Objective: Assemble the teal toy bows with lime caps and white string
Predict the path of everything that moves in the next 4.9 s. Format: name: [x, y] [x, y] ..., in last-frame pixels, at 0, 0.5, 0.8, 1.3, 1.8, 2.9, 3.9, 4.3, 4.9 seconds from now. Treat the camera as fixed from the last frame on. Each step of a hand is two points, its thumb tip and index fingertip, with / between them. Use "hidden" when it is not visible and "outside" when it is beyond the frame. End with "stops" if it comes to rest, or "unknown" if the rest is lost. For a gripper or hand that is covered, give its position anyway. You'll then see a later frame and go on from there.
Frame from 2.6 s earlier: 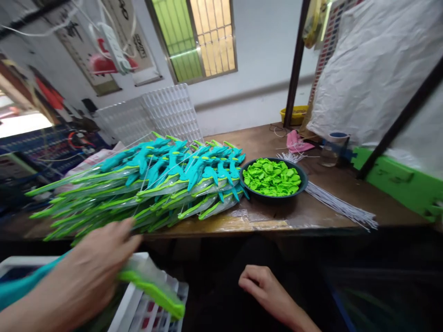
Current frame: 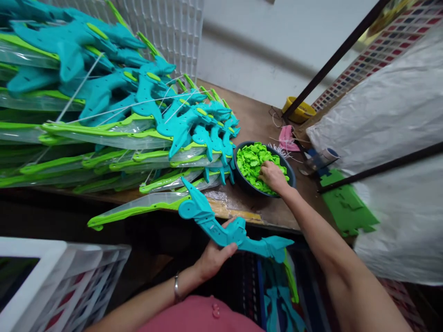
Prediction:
teal and lime toy bow: [234, 234] [235, 236] [235, 236] [237, 235] [237, 237] [235, 237] [235, 243] [242, 252] [230, 267]
small lime cap: hidden [263, 180] [263, 180] [249, 235] [244, 244] [242, 241] [239, 248] [245, 259] hidden
left hand: [236, 245]/[235, 217] [238, 247]/[236, 220] [238, 246]/[236, 221] [238, 247]/[237, 228] [242, 252]/[241, 232] [242, 250]/[237, 237] [239, 254]/[234, 243] [244, 267]/[247, 245] [233, 271]/[233, 265]
right hand: [260, 175]/[260, 175] [260, 181]/[260, 180] [259, 182]/[261, 181] [252, 233]/[247, 232] [245, 240]/[244, 244] [243, 240]/[244, 234] [240, 244]/[241, 238] [261, 183]/[259, 183] [265, 174]/[259, 169]

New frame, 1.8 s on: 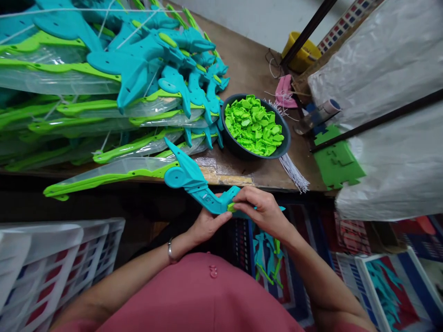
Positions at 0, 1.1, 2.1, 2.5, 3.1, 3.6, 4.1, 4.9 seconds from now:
teal and lime toy bow: [225, 201] [223, 202] [224, 206] [231, 214] [219, 229] [218, 231] [218, 232] [215, 229]
small lime cap: [232, 207] [230, 205] [228, 210] [234, 220] hidden hidden hidden hidden
small lime cap: hidden hidden hidden hidden [255, 129] [233, 226] [228, 228] [223, 225]
left hand: [231, 214]/[231, 196] [231, 213]/[226, 201] [228, 216]/[223, 206] [233, 227]/[236, 207] [222, 232]/[222, 227] [219, 232]/[220, 220] [220, 236]/[224, 226] [216, 235]/[220, 223]
right hand: [233, 204]/[232, 207] [232, 203]/[232, 197] [229, 207]/[230, 202] [252, 143]/[251, 144] [257, 133]/[251, 128] [231, 227]/[236, 229] [229, 235]/[230, 237] [225, 241]/[223, 232]

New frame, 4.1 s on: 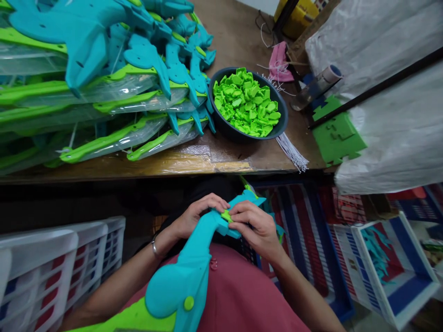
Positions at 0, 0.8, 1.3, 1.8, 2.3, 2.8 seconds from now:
teal and lime toy bow: [217, 221] [214, 218] [230, 211] [257, 225] [183, 182] [277, 165]
small lime cap: hidden hidden [232, 218] [266, 243] hidden hidden
small lime cap: [226, 217] [221, 213] [239, 214] [267, 215] [217, 201] [268, 162]
white string: hidden hidden hidden hidden [290, 153] [283, 166]
left hand: [219, 225]/[223, 214] [216, 224]/[219, 212] [230, 228]/[230, 204] [252, 235]/[254, 208] unknown
right hand: [229, 223]/[229, 225] [224, 229]/[222, 220] [238, 214]/[237, 205] [297, 191]/[286, 186] [291, 167]/[293, 168] [285, 177]/[280, 182]

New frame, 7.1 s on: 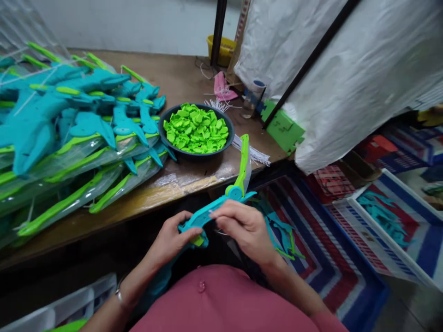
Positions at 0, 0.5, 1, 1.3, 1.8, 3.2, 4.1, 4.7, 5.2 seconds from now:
teal and lime toy bow: [194, 229] [196, 241] [196, 240] [196, 240] [195, 240] [194, 266] [110, 260] stops
small lime cap: [198, 241] [202, 252] [203, 251] [203, 251] [203, 251] [195, 274] hidden hidden hidden
white string: [213, 213] [270, 174] [264, 163] [263, 162] [261, 161] hidden [92, 301] [88, 301] [90, 306]
left hand: [200, 226]/[198, 223] [204, 240]/[204, 229] [204, 239]/[204, 229] [204, 240]/[205, 229] [204, 239]/[205, 229] [106, 240]/[111, 238] [55, 323]/[85, 304] [59, 312]/[88, 299] [56, 317]/[87, 302]
right hand: [216, 216]/[209, 220] [279, 176]/[273, 179] [269, 165]/[264, 170] [267, 163]/[262, 168] [263, 163]/[259, 166] unknown

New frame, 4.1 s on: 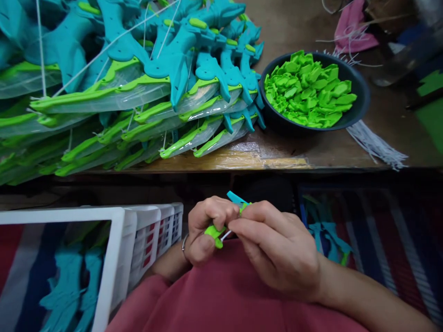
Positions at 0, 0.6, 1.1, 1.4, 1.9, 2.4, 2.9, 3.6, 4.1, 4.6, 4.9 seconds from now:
teal and lime toy bow: [241, 208] [239, 205] [241, 208] [226, 216] [259, 235] [256, 251] [251, 253] [244, 257] [245, 248] stops
white string: [226, 234] [224, 233] [224, 237] [223, 222] [248, 190] [237, 195] [226, 185] [213, 187] [223, 191] [224, 190] [221, 192]
left hand: [216, 241]/[218, 233] [216, 233]/[218, 229] [217, 237]/[219, 232] [200, 217]/[229, 209] [234, 185]/[243, 173] [233, 183]/[236, 190] [220, 184]/[225, 192] [206, 181]/[212, 194] [220, 178]/[222, 186] [220, 180]/[221, 187] [218, 182]/[219, 188]
right hand: [245, 227]/[230, 233] [238, 228]/[224, 230] [235, 235]/[223, 237] [236, 230]/[218, 222] [266, 186]/[257, 196] [243, 205]/[233, 215] [224, 185]/[235, 194] [220, 187]/[217, 197] [229, 179]/[217, 187] [226, 176]/[221, 186] [224, 183]/[218, 191]

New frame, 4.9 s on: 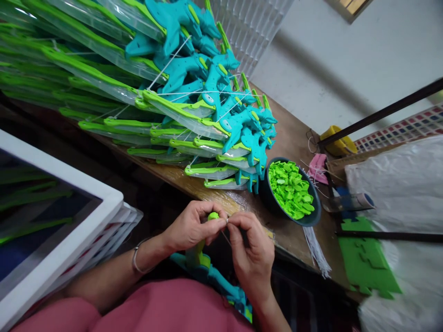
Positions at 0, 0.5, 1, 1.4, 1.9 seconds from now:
teal and lime toy bow: [228, 290] [233, 293] [236, 295] [238, 300] [243, 309]
white string: [226, 231] [229, 232] [235, 225] [237, 227] [240, 241]
left hand: [228, 221]/[223, 226] [232, 222]/[225, 227] [235, 220]/[226, 227] [237, 222]/[229, 229] [239, 226]/[228, 234]
right hand: [233, 225]/[228, 229] [234, 226]/[230, 229] [246, 227]/[241, 231] [237, 228]/[236, 219] [250, 240]/[245, 245]

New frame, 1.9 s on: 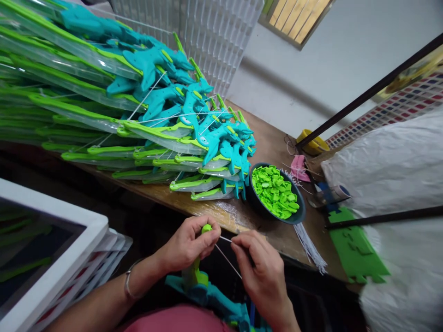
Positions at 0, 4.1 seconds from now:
right hand: [235, 243]/[231, 249] [329, 217]/[312, 211]

